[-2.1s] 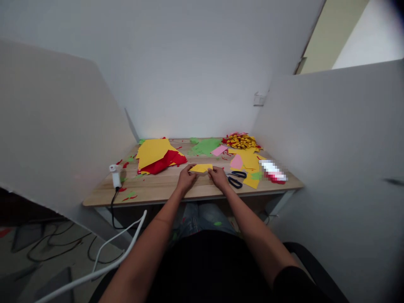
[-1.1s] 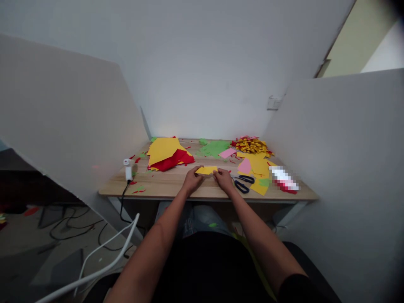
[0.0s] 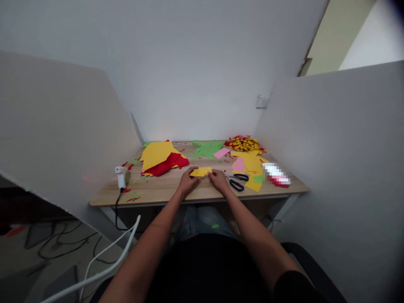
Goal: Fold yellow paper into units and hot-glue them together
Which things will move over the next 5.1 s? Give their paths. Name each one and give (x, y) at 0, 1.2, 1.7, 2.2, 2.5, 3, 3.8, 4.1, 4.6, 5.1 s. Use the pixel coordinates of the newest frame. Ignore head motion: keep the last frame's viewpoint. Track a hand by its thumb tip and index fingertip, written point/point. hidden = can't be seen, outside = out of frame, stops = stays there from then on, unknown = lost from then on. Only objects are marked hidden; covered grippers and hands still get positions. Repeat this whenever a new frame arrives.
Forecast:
folded yellow paper unit: (201, 172) (200, 171) (202, 170) (203, 168) (204, 170) (194, 170) (194, 175) (191, 173) (191, 172) (198, 166)
left hand: (200, 172)/(199, 168) (198, 172)/(196, 167) (198, 173)/(198, 175) (200, 173)/(199, 174) (201, 172)/(198, 172) (190, 172)/(187, 174) (188, 175)/(184, 175) (185, 173)/(182, 174) (186, 172)/(183, 172) (193, 168)/(191, 164)
right hand: (207, 172)/(208, 172) (206, 172)/(207, 173) (204, 174)/(204, 175) (203, 175)/(204, 177) (202, 177)/(204, 177) (202, 185)/(202, 186) (207, 182)/(200, 172) (210, 184)/(200, 168) (204, 177)/(209, 186) (202, 179)/(205, 185)

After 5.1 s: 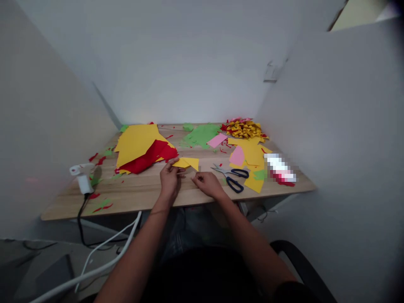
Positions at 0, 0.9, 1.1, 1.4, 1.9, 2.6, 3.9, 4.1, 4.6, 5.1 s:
folded yellow paper unit: (187, 163) (192, 170) (194, 170) (186, 168) (184, 168) (182, 161) (193, 170) (193, 169) (193, 168) (188, 170)
left hand: (181, 168)/(179, 161) (180, 165)/(183, 166) (182, 166)/(183, 166) (180, 165)/(176, 162) (178, 164)/(173, 161) (176, 164)/(176, 162) (188, 168)/(189, 168) (189, 168)/(190, 169) stops
right hand: (193, 180)/(197, 187) (192, 178)/(196, 181) (192, 180)/(196, 182) (192, 179)/(195, 178) (188, 174)/(192, 171) (187, 174)/(191, 172) (195, 164)/(195, 165) (194, 165)/(195, 165) (194, 165)/(194, 166) (190, 170)/(190, 170)

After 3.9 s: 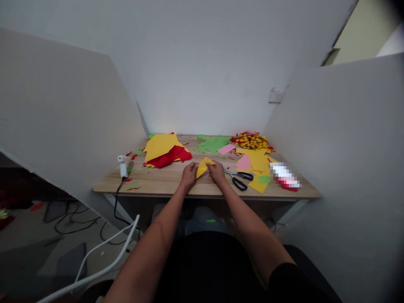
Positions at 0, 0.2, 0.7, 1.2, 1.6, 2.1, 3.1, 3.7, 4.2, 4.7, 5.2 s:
folded yellow paper unit: (204, 167) (204, 166) (204, 165) (200, 166) (200, 167) (201, 165) (200, 165) (201, 166) (194, 166) stops
left hand: (200, 163)/(200, 165) (201, 164)/(201, 166) (201, 164)/(202, 165) (201, 165)/(201, 167) (201, 165)/(200, 167) (199, 163)/(199, 162) (198, 163)/(198, 164) (198, 163)/(198, 163) (191, 160)/(191, 159) stops

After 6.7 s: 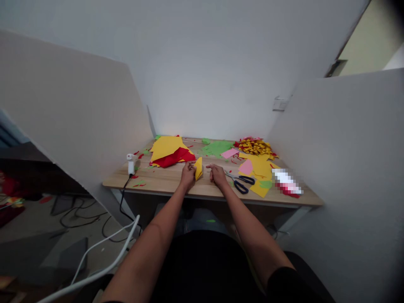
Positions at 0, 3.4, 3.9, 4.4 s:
right hand: (206, 167)/(206, 168) (205, 172)/(207, 180) (207, 169)/(206, 176) (209, 168)/(206, 173)

